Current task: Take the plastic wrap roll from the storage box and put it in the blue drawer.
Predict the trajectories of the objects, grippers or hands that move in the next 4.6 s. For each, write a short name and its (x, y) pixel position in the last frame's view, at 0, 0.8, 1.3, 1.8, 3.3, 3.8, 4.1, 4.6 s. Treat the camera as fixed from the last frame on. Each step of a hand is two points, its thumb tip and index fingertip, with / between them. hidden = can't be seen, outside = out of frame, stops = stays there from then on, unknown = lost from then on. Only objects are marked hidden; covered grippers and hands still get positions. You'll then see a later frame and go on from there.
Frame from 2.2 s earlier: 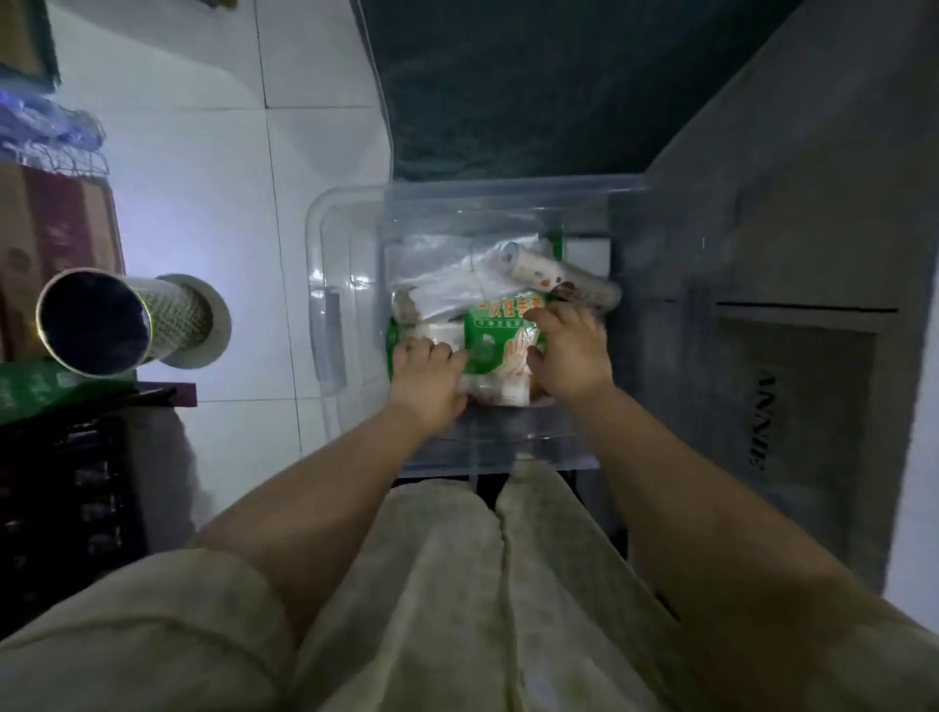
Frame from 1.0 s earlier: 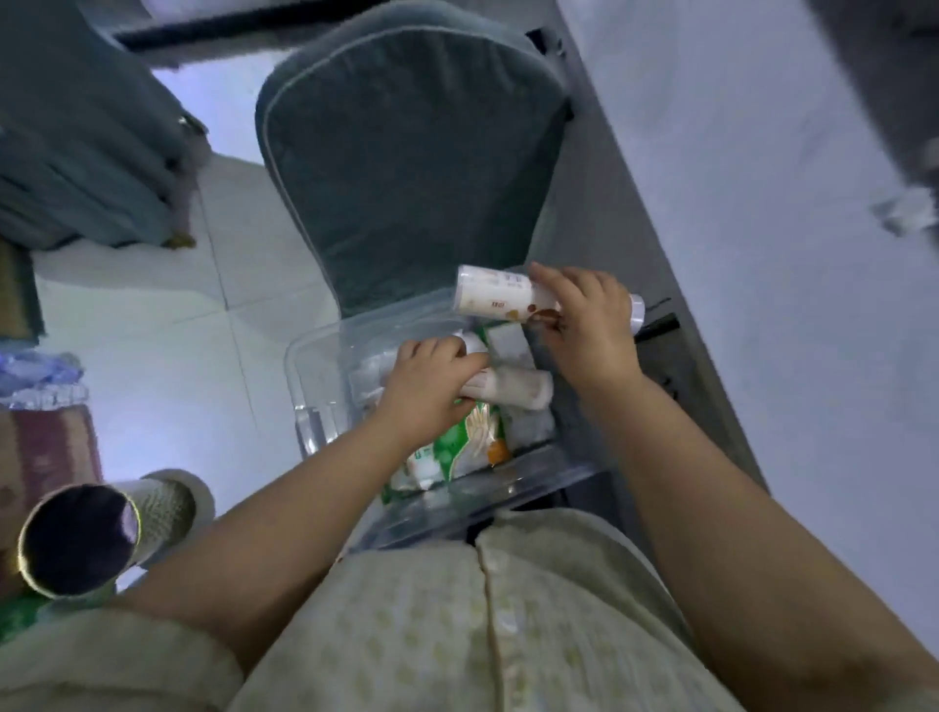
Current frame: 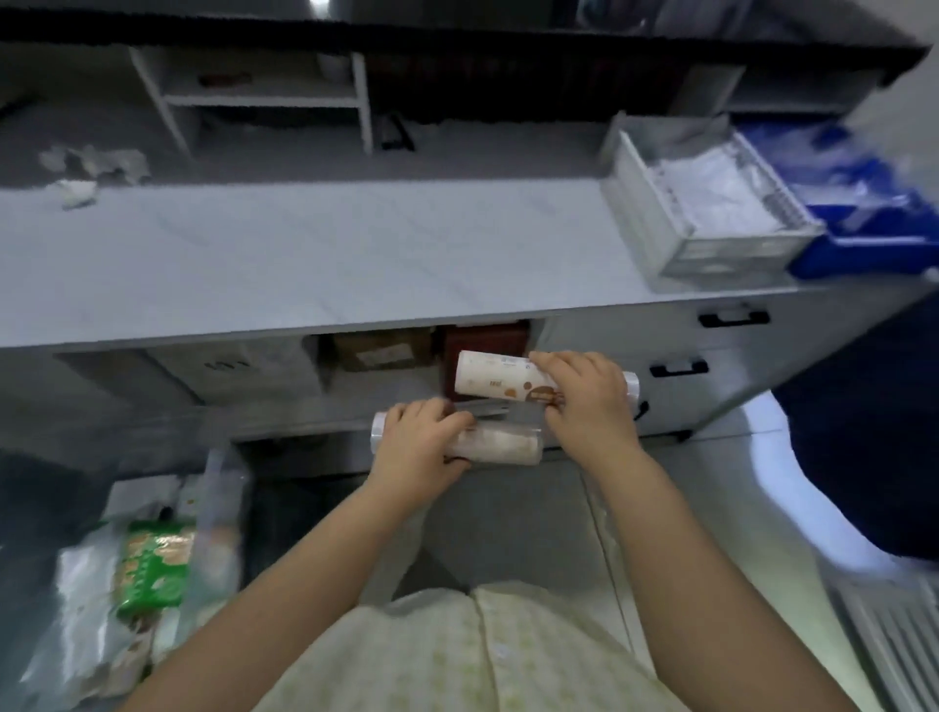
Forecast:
plastic wrap roll with brown printed label: (543, 380) outside (884, 217) (865, 209) (894, 206) hidden hidden hidden
slim whitish plastic wrap roll: (459, 439) (825, 220) (809, 140) (836, 147) (893, 218) (876, 227) hidden hidden
thick cling film roll with cardboard core: hidden hidden (833, 258) (833, 258) (849, 179) (807, 240) stops
left hand: (468, 464)/(473, 422) (796, 250)/(815, 213) (796, 164)/(806, 138) (828, 169)/(830, 141) (895, 228)/(877, 208) (822, 172)/(802, 159) (806, 193)/(790, 180) (687, 280)/(663, 266)
right hand: (557, 407)/(539, 358) outside (890, 230)/(887, 193) (862, 217)/(846, 206) (930, 168)/(938, 117) (879, 211)/(855, 178) (854, 210)/(832, 184) (725, 276)/(695, 260)

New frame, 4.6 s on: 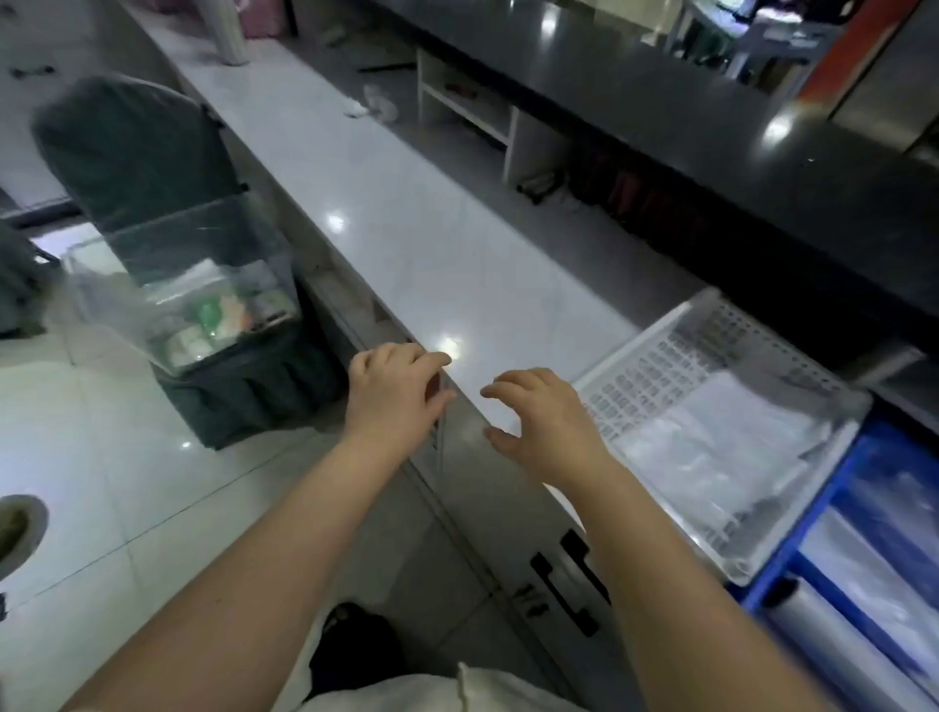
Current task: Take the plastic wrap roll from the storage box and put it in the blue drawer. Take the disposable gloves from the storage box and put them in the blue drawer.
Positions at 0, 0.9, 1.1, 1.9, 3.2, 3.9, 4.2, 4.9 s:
green disposable glove packs: (217, 317) (217, 317) (217, 317) (217, 317) (205, 286) (125, 202) (96, 162) (212, 180)
left hand: (450, 392)/(444, 359) (149, 281)/(135, 262) (141, 256)/(125, 242) (150, 271)/(167, 263) (194, 268)/(204, 263) (124, 194)/(126, 179) (93, 163)/(100, 150) (211, 186)/(218, 169)
right hand: (488, 431)/(483, 391) (195, 281)/(177, 257) (194, 245)/(177, 231) (210, 252)/(215, 251) (240, 244)/(237, 243) (180, 157)/(173, 154) (176, 138)/(170, 133) (253, 215)/(265, 202)

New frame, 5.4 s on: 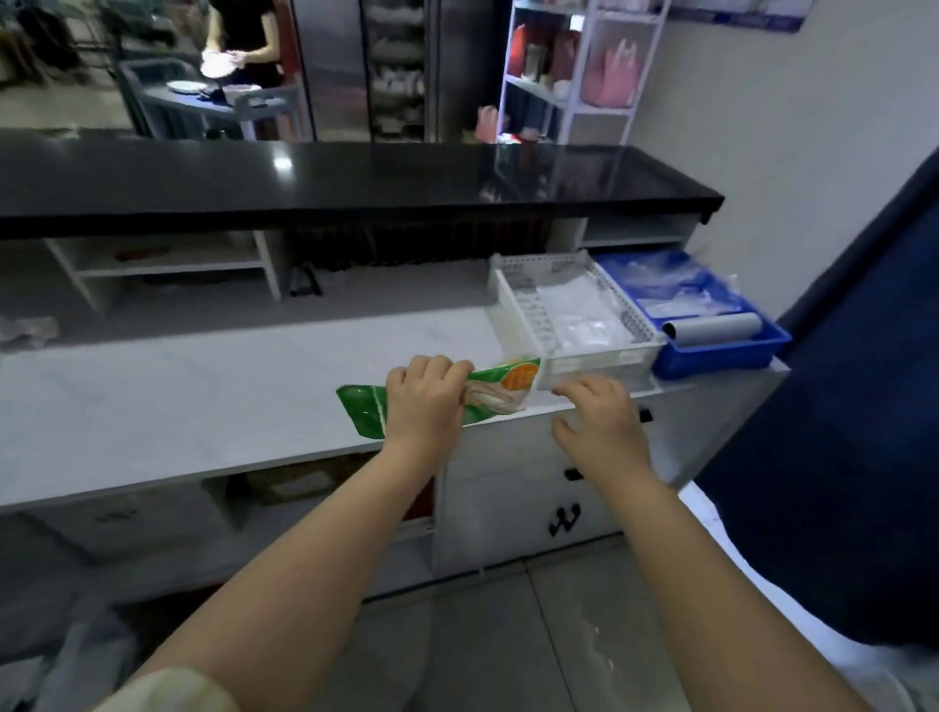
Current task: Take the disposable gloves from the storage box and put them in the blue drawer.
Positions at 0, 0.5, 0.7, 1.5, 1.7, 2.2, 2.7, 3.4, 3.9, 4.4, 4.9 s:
green disposable glove packs: (440, 398) (627, 319) (629, 262) (641, 214) (645, 214) (644, 228) (637, 227) (663, 209) (681, 256) (665, 254) (668, 254)
loose clear plastic gloves: (656, 273) (656, 273) (656, 273) (656, 273) (654, 271) (662, 289) (658, 297) (705, 267) (741, 281) (721, 268) (682, 279)
left hand: (452, 404)/(461, 377) (639, 310)/(642, 294) (637, 260)/(641, 241) (645, 214)/(650, 201) (646, 216)/(650, 203) (641, 230)/(642, 218) (637, 228)/(636, 217) (666, 205)/(664, 194) (689, 249)/(691, 240) (654, 256)/(648, 233) (653, 288)/(652, 281)
right hand: (560, 420)/(557, 393) (733, 363)/(728, 341) (717, 319)/(713, 301) (672, 272)/(664, 265) (660, 274)/(651, 272) (659, 299)/(646, 285) (665, 303)/(640, 292) (705, 271)/(692, 262) (744, 291)/(740, 280) (716, 277)/(711, 267) (658, 295)/(655, 295)

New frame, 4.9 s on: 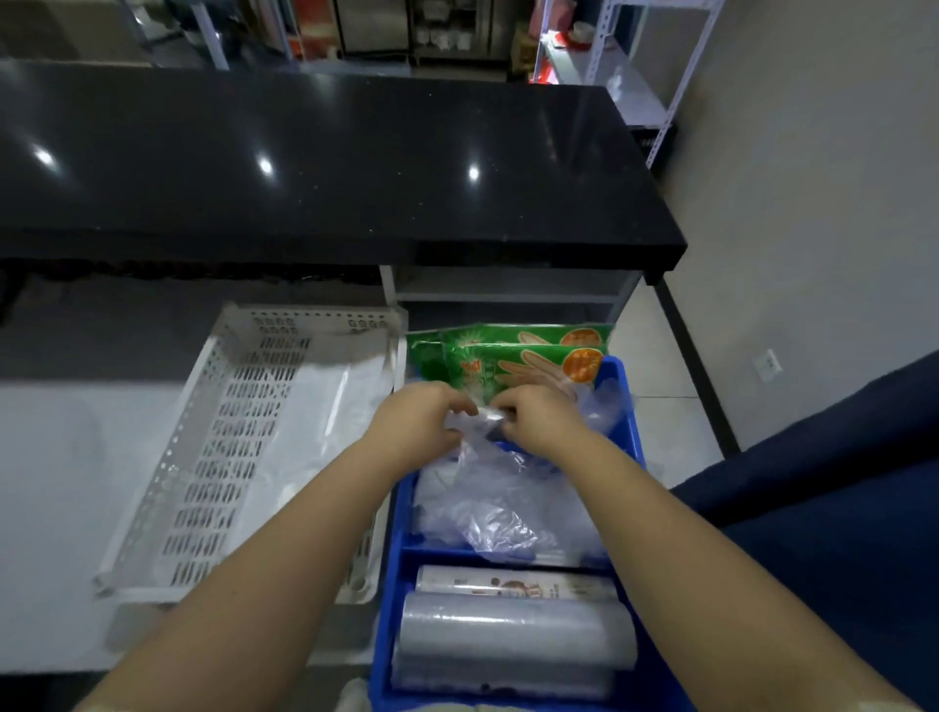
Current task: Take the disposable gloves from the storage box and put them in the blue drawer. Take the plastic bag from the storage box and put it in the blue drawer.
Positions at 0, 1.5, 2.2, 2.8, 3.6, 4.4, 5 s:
loose clear plastic gloves: (502, 437) (539, 429) stops
left hand: (461, 428)/(476, 408) (187, 491)/(177, 459) outside outside outside outside outside
right hand: (498, 425)/(494, 424) (245, 468)/(221, 449) outside outside outside outside outside

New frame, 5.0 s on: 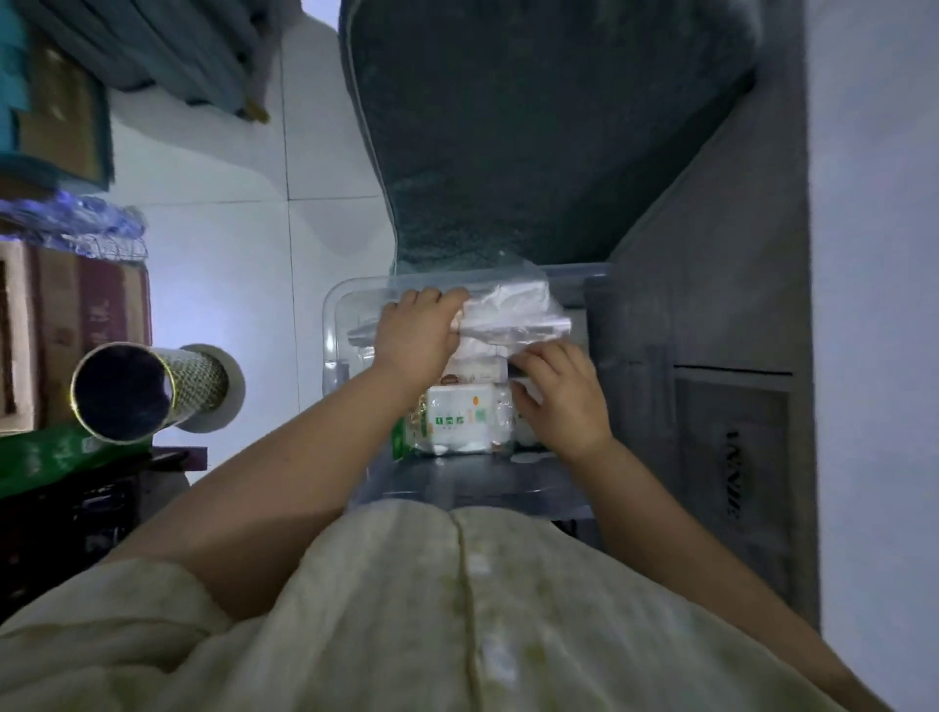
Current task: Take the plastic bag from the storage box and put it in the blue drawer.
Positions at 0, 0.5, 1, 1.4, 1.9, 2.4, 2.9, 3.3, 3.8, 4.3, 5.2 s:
banded bundle of whitish plastic bags: (467, 323) (441, 404) outside outside outside outside outside outside outside outside outside
left hand: (450, 330)/(462, 292) (403, 420)/(433, 383) outside outside outside outside outside outside outside outside outside
right hand: (518, 386)/(517, 363) (498, 533)/(520, 495) outside outside outside outside outside outside outside outside outside

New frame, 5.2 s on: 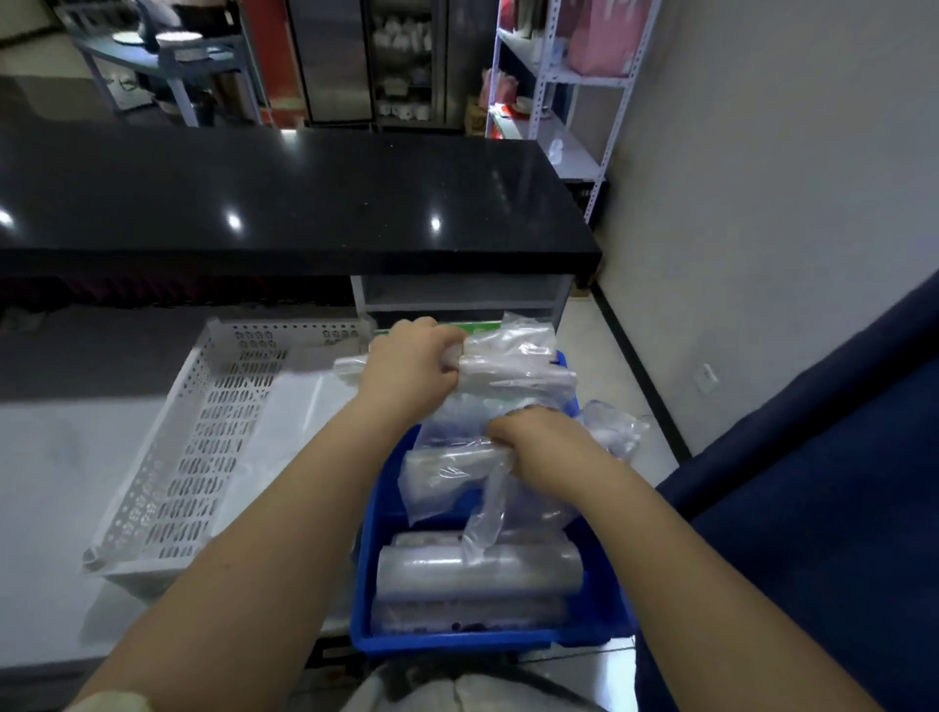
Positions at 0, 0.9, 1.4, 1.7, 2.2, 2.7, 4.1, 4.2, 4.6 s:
banded bundle of whitish plastic bags: (472, 364) (476, 473) (417, 492) (417, 492) hidden hidden hidden hidden hidden
folded stack of clear plastic bags: (521, 462) (601, 503) (517, 460) (479, 450) (482, 459) (478, 455) (478, 468) stops
left hand: (453, 364)/(463, 330) (465, 478)/(489, 455) (406, 386)/(411, 367) (438, 443)/(436, 401) (448, 486)/(446, 463) (473, 443)/(458, 416) (443, 495)/(467, 496) (451, 507)/(468, 507) (452, 501)/(456, 513)
right hand: (511, 458)/(484, 443) (622, 492)/(594, 489) (531, 445)/(506, 437) (480, 446)/(458, 438) (519, 477)/(514, 427) (499, 433)/(498, 427) (512, 497)/(491, 503) (497, 510)/(490, 517) (499, 490)/(488, 494)

